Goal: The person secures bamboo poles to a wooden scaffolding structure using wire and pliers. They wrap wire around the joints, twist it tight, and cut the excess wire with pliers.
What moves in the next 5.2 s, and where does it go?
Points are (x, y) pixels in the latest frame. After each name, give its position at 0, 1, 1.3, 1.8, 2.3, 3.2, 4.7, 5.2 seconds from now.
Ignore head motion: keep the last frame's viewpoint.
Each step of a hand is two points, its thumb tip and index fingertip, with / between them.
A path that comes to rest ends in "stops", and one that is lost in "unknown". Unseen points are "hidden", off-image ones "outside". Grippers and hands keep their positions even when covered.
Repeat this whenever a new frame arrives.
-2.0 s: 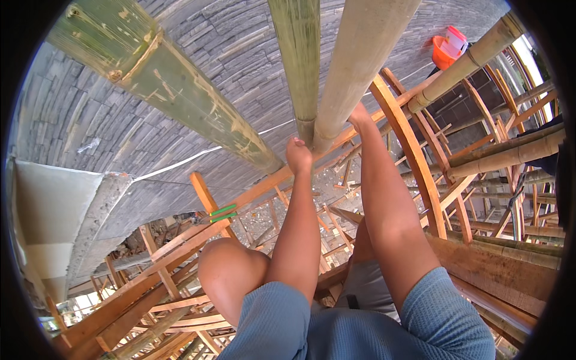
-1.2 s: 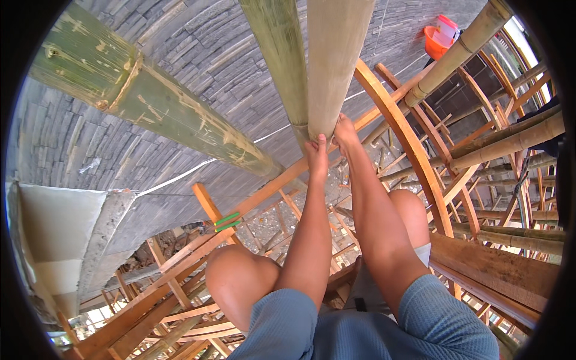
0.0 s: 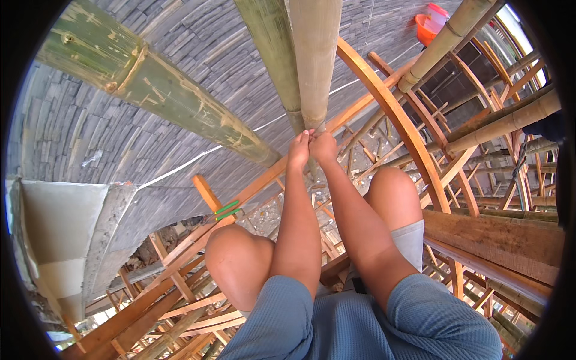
left hand: (307, 129)/(315, 133) (296, 128)/(297, 138) (297, 131)/(296, 139) (297, 129)/(297, 139) (300, 130)/(304, 137) (304, 130)/(308, 134) (297, 130)/(279, 121) (303, 130)/(284, 117)
right hand: (311, 135)/(314, 135) (322, 126)/(324, 130) (323, 116)/(327, 119) (325, 112)/(330, 109) (330, 108)/(334, 113) (339, 134)/(343, 133) (316, 104)/(312, 106) (318, 103)/(312, 103)

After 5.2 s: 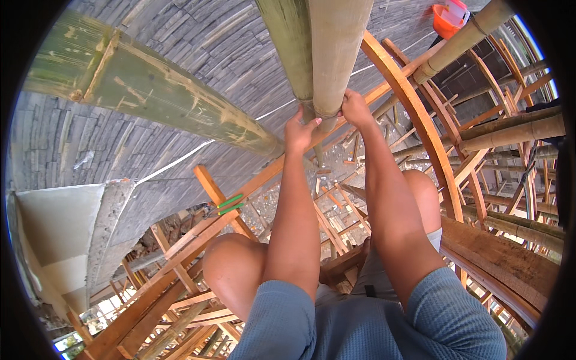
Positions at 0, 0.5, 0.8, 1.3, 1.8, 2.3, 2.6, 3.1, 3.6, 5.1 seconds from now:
left hand: (321, 121)/(302, 105) (323, 122)/(306, 100) (318, 121)/(304, 104) (315, 117)/(309, 122) (308, 120)/(302, 121) (290, 106)/(289, 109) (289, 86)/(289, 82) (301, 64)/(304, 64) (283, 56)/(290, 57) (286, 65)/(294, 66)
right hand: (340, 93)/(332, 92) (347, 95)/(338, 87) (344, 91)/(335, 87) (348, 107)/(345, 106) (336, 101)/(333, 105) (336, 102)/(333, 107) (338, 106)/(334, 109) (340, 109)/(338, 112) (332, 107)/(330, 112) (327, 99)/(326, 95)

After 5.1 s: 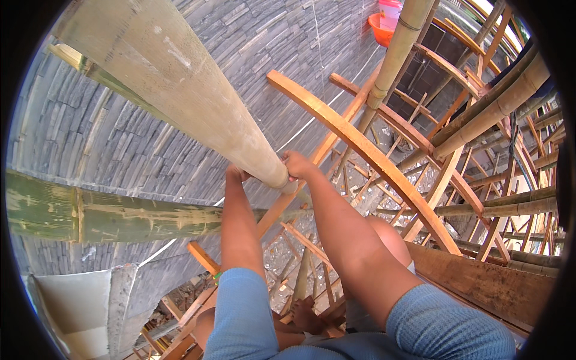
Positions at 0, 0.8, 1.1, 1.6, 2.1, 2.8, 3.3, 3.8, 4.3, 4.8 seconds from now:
thin tie wire: (284, 184) (284, 180) (290, 172) (297, 171) (296, 163) (294, 173) (295, 165) stops
left hand: (238, 141)/(247, 137) (293, 183)/(301, 175) (289, 171)/(297, 165) (293, 167)/(307, 166) (294, 169)/(306, 168) (294, 163)/(301, 160) stops
right hand: (283, 162)/(282, 157) (283, 160)/(290, 170) (293, 158)/(298, 163) (299, 152)/(307, 158) (305, 147)/(314, 150) (305, 168)/(312, 170) (289, 153)/(287, 151) (290, 152)/(290, 150) (296, 158)/(295, 158) (292, 158)/(292, 157)

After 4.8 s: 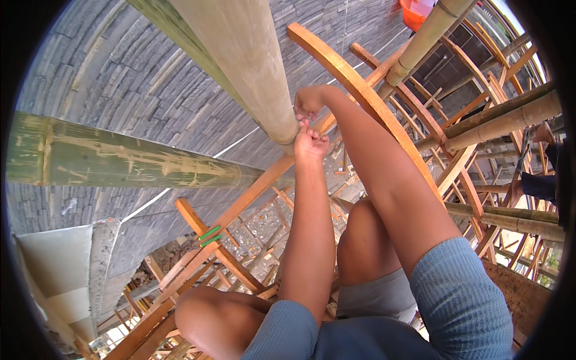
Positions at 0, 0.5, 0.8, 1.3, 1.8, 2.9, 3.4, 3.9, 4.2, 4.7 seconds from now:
curved wooden beam: (382, 115) (382, 115) (382, 115) (382, 115) (382, 115) (382, 115) (386, 114) (425, 77) (425, 139) (425, 139)
thin tie wire: (300, 123) (295, 124) (297, 123) (297, 121) (295, 128) (299, 128) (298, 131) (297, 135) (296, 137) (301, 127)
right hand: (296, 117)/(296, 117) (290, 112)/(291, 111) (298, 111)/(297, 112) (305, 113)/(305, 111) (279, 75)/(284, 80) (317, 87)/(321, 91) (351, 86)/(365, 75) (414, 70)/(423, 60) (398, 75)/(406, 66) (304, 114)/(307, 123)

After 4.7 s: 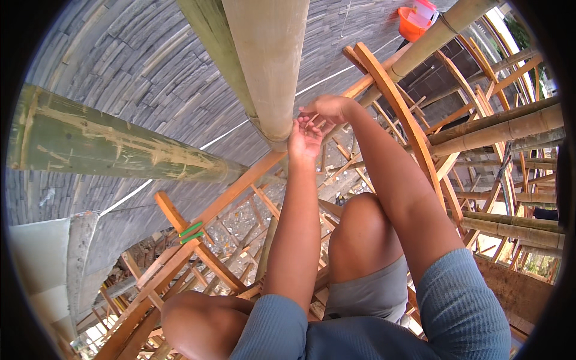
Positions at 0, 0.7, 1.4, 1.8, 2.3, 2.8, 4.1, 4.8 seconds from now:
thin tie wire: (294, 124) (285, 139) (286, 135) (283, 139) (297, 128) (289, 135) (265, 128) (261, 142)
left hand: (291, 119)/(299, 118) (268, 142)/(279, 147) (266, 134)/(265, 136) (267, 144)/(269, 146) (295, 129)/(300, 126) (286, 141)/(294, 141) (240, 136)/(249, 132) (229, 145)/(239, 144)
right hand: (300, 111)/(301, 120) (293, 113)/(293, 119) (301, 112)/(300, 119) (299, 118)/(300, 120) (305, 117)/(300, 111) (309, 120)/(302, 117) (303, 89)/(299, 78) (286, 81)/(289, 65)

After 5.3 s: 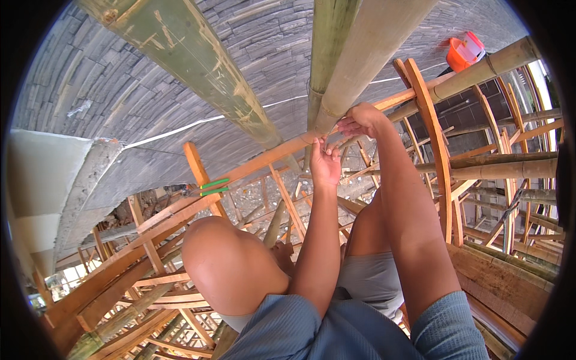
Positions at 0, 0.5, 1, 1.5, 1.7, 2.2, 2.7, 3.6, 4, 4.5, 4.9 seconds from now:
thin tie wire: (326, 134) (316, 141) (315, 139) (324, 135) (303, 128) (327, 131) (326, 133) (337, 119) (324, 113) (335, 114) (332, 115)
left hand: (313, 138)/(319, 139) (311, 141)/(316, 141) (314, 139)/(319, 137) (305, 122)/(313, 121) (276, 112)/(275, 113) (323, 131)/(317, 139) (328, 133)/(325, 136) (336, 114)/(337, 123) (323, 110)/(325, 116) (329, 110)/(322, 111) (325, 110)/(319, 110)
right hand: (345, 113)/(342, 118) (323, 127)/(326, 137) (316, 135)/(327, 143) (328, 139)/(332, 138) (310, 128)/(308, 132) (332, 132)/(330, 136) (338, 152)/(333, 152) (380, 167)/(378, 164) (330, 127)/(330, 122) (343, 126)/(339, 126) (345, 127)/(338, 127)

